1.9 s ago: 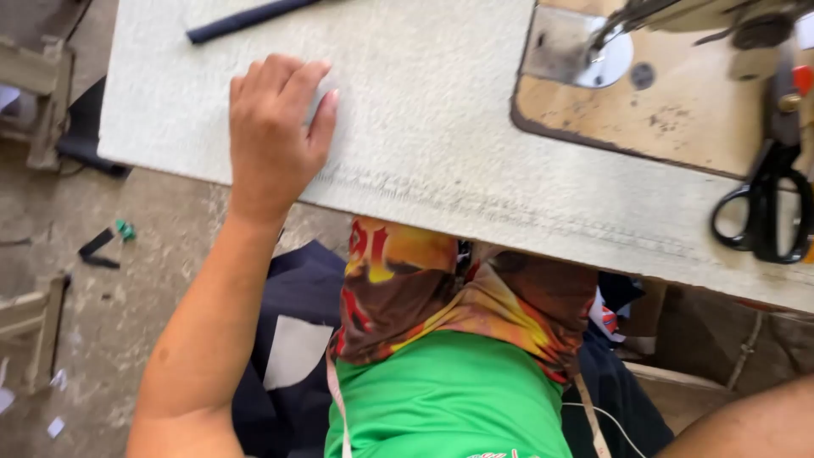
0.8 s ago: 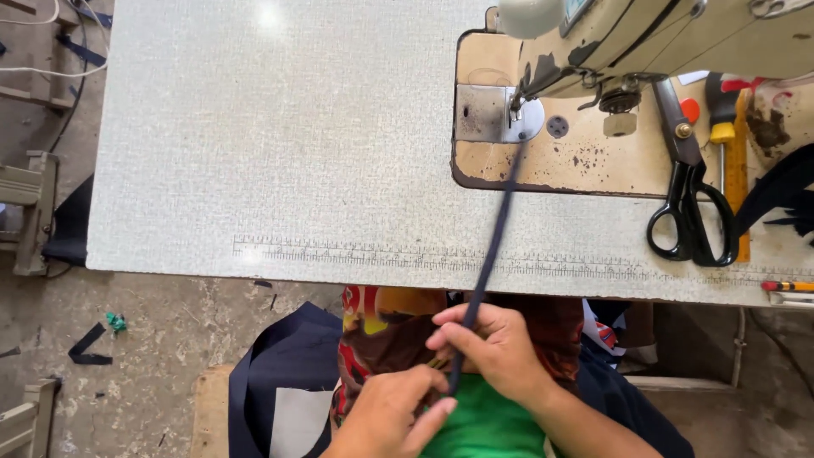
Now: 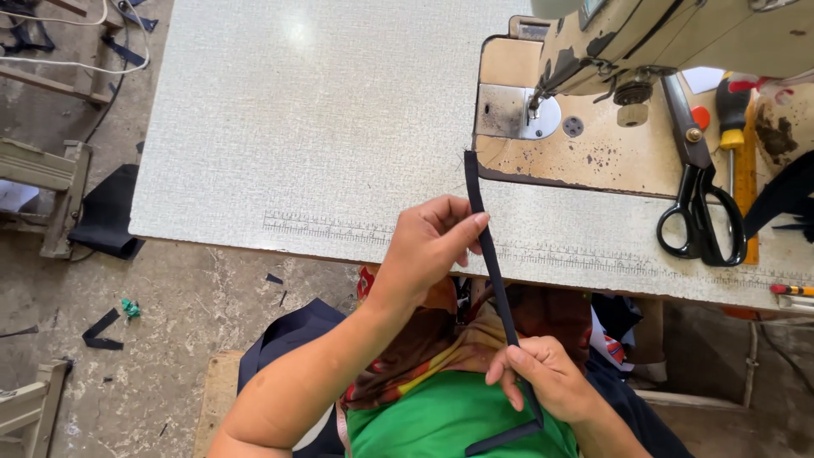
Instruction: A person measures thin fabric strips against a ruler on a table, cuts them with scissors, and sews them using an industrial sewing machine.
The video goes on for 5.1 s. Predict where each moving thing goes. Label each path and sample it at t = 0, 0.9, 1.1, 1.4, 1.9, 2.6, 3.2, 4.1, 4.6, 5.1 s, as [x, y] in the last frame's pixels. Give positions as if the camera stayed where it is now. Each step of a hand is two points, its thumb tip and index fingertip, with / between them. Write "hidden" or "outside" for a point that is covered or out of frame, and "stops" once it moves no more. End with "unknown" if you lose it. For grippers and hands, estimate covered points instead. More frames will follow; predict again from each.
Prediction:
thin navy fabric strip: [504, 309] [502, 322] [482, 324] [488, 326] [489, 328] [506, 341] [508, 347] [502, 349] [503, 340] [508, 330]
left hand: [485, 218]/[479, 231] [498, 239]/[494, 246] [476, 249]/[475, 254] [419, 183]/[404, 118] [502, 253]/[489, 255] [474, 233]/[475, 218] [432, 159]/[430, 165] [479, 228]/[472, 233] [474, 267]/[483, 253] [472, 271]/[481, 258]
right hand: [508, 350]/[487, 382] [511, 278]/[519, 238] [500, 286]/[505, 253] [512, 295]/[514, 274] [496, 301]/[496, 285] [485, 300]/[487, 263] [485, 297]/[486, 262] [488, 297]/[487, 261] [486, 300]/[486, 261] [497, 269]/[516, 212]

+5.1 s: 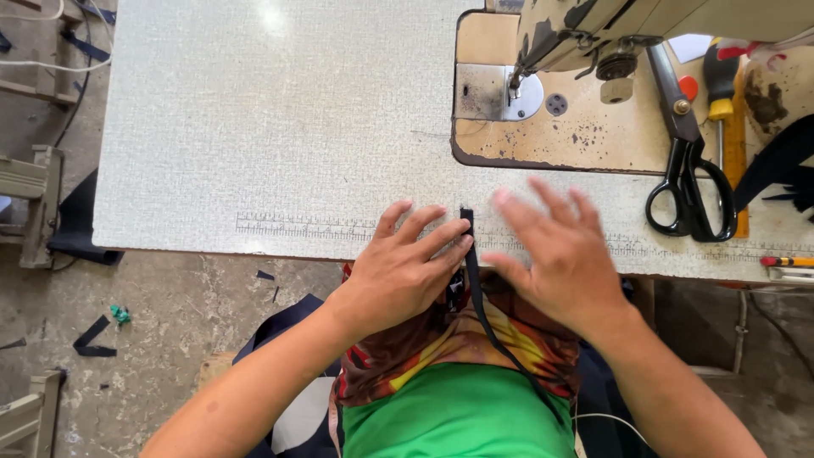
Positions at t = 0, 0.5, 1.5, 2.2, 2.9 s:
thin navy fabric strip: [488, 331] [482, 323] [411, 225] [379, 137] [379, 137]
left hand: [455, 263]/[464, 249] [453, 260]/[462, 243] [429, 154]/[404, 103] [402, 133]/[404, 89] [429, 180]/[440, 143]
right hand: [481, 259]/[498, 199] [555, 146]/[579, 118] [528, 282]/[539, 242] [546, 140]/[556, 127] [541, 170]/[542, 163]

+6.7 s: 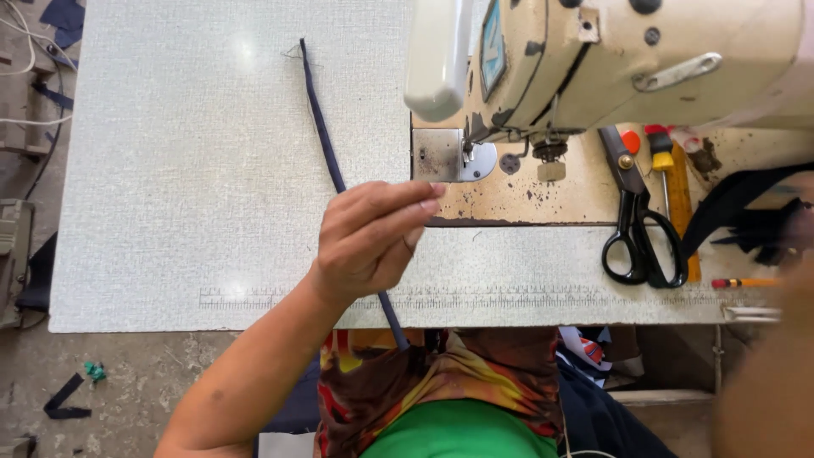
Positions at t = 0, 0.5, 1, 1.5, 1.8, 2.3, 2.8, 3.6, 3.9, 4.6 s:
thin navy fabric strip: [340, 187] [340, 187] [340, 187] [340, 187] [340, 187] [340, 187] [377, 272] [427, 319] [434, 343] [425, 357]
left hand: [419, 224]/[442, 212] [358, 182]/[379, 161] [378, 193]/[397, 179] [459, 238]/[459, 226] [502, 332]/[510, 329] [453, 208]/[465, 195] [382, 261]/[382, 228] [420, 236]/[427, 212] [432, 285]/[438, 259] [431, 307]/[439, 277]

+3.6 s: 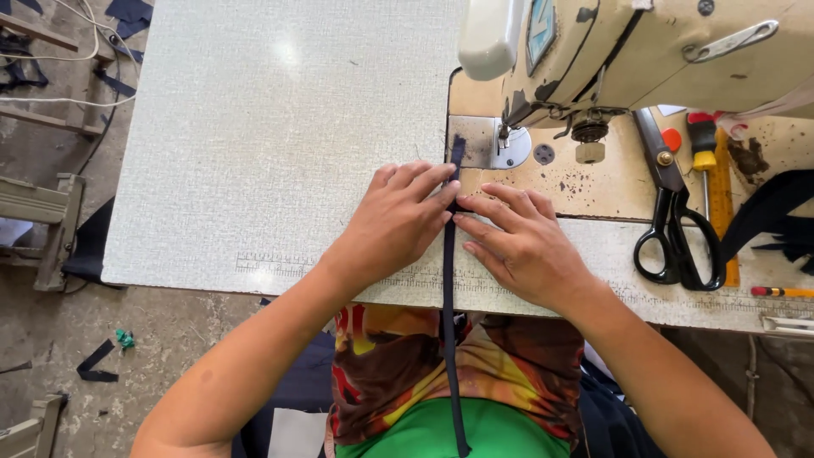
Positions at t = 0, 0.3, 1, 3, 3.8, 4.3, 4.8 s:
thin navy fabric strip: [448, 299] [453, 319] [439, 331] [487, 245] [498, 236] stops
left hand: [448, 215]/[456, 192] [456, 264]/[464, 238] [454, 284]/[463, 255] [494, 212]/[498, 169] stops
right hand: [466, 243]/[455, 221] [470, 244]/[459, 208] [507, 246]/[505, 202] [568, 158]/[529, 152] [566, 125]/[539, 106] [567, 126]/[542, 114] [569, 129]/[546, 121]

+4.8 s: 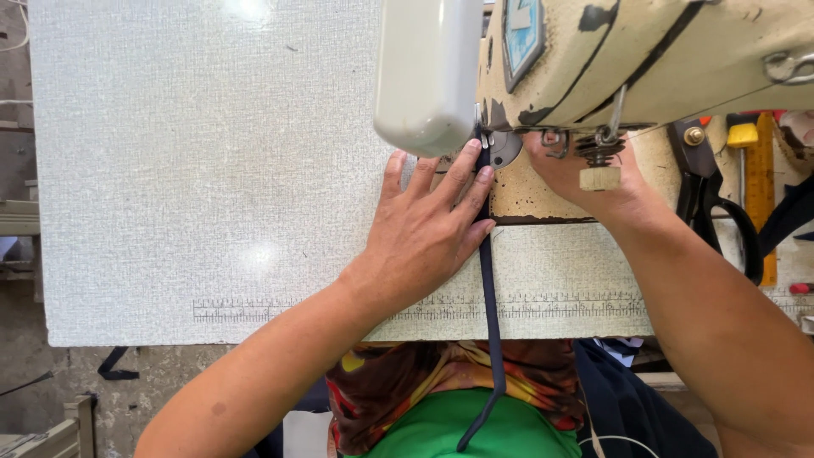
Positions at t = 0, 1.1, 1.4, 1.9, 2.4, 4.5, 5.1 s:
thin navy fabric strip: [490, 290] [484, 298] [491, 297] [490, 290] [488, 354] [489, 242] [487, 201]
left hand: [490, 223]/[489, 171] [490, 233]/[494, 174] [474, 323]/[494, 277] [470, 345]/[485, 307] [485, 374]/[500, 352] [385, 30]/[466, 39] [408, 60]/[461, 33]
right hand: [571, 105]/[543, 97] [542, 142]/[553, 147] [533, 234]/[518, 202] [517, 392]/[514, 376] [492, 415]/[502, 426] [492, 264]/[481, 222] [490, 274]/[481, 221]

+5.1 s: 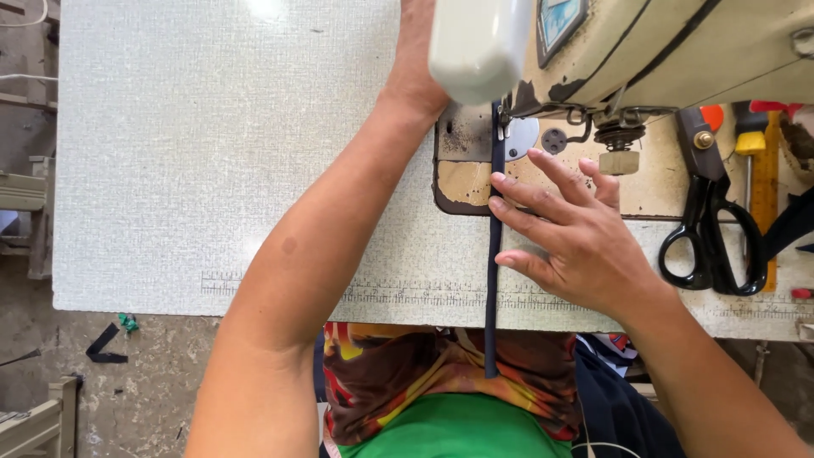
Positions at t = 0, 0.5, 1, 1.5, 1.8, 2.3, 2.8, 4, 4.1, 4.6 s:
thin navy fabric strip: [496, 191] [498, 167] [498, 154] [495, 139] [495, 131] [494, 121] [494, 120] [496, 138] [490, 51] [469, 21]
left hand: [426, 53]/[481, 28] [479, 53]/outside unknown
right hand: [497, 258]/[491, 206] [497, 248]/[494, 189] [496, 267]/[491, 213] [492, 272]/[485, 204] [490, 271]/[484, 199] [494, 268]/[489, 212] [494, 269]/[486, 190] [482, 259]/[489, 177] [481, 259]/[492, 178] [507, 242]/[513, 203]

